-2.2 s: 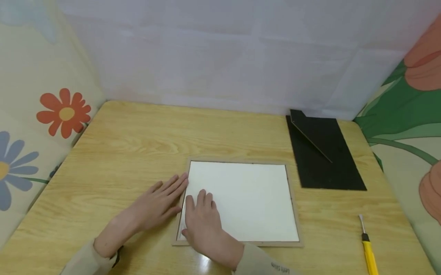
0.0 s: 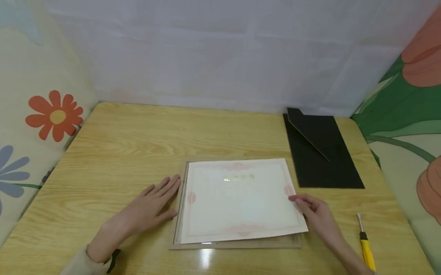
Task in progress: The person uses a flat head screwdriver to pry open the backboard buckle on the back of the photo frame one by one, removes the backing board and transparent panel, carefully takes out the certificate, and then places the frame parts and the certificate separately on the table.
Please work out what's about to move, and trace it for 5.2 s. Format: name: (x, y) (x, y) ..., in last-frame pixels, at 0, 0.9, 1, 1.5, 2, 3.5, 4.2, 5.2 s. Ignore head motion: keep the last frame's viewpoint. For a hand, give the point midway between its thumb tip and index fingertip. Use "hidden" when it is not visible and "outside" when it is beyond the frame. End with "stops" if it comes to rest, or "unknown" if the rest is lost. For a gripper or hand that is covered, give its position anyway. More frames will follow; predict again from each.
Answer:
white certificate with pink border: (240, 199) (246, 177) (247, 165) (241, 133) stops
left hand: (166, 194) (168, 194) (167, 194) (168, 194) (168, 195) (170, 193) (169, 208) (167, 205)
right hand: (276, 196) (280, 181) (279, 171) (266, 137) (265, 140) (272, 184) (277, 199) (277, 201)

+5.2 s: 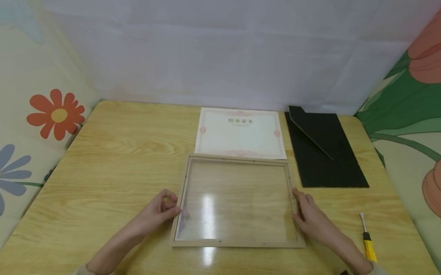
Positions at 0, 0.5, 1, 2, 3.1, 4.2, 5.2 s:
transparent panel: (238, 199) (238, 198) (237, 198) (238, 199) (239, 201) (239, 209) (240, 209)
left hand: (167, 204) (167, 198) (169, 198) (170, 201) (170, 198) (171, 197) (173, 191)
right hand: (278, 200) (279, 199) (226, 204) (184, 225) (184, 228) (185, 241) (286, 230)

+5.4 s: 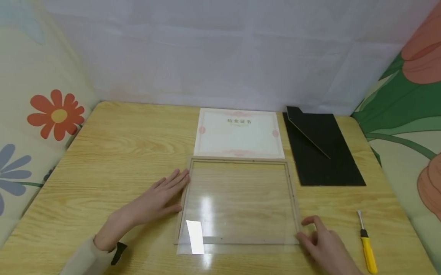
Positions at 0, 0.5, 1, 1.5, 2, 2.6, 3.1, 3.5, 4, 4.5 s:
transparent panel: (238, 208) (239, 205) (239, 204) (240, 203) (242, 171) (204, 135) (160, 133) (146, 130) stops
right hand: (284, 228) (283, 221) (279, 219) (281, 215) (280, 183) (238, 141) (188, 136) (174, 137) (172, 134) (170, 138)

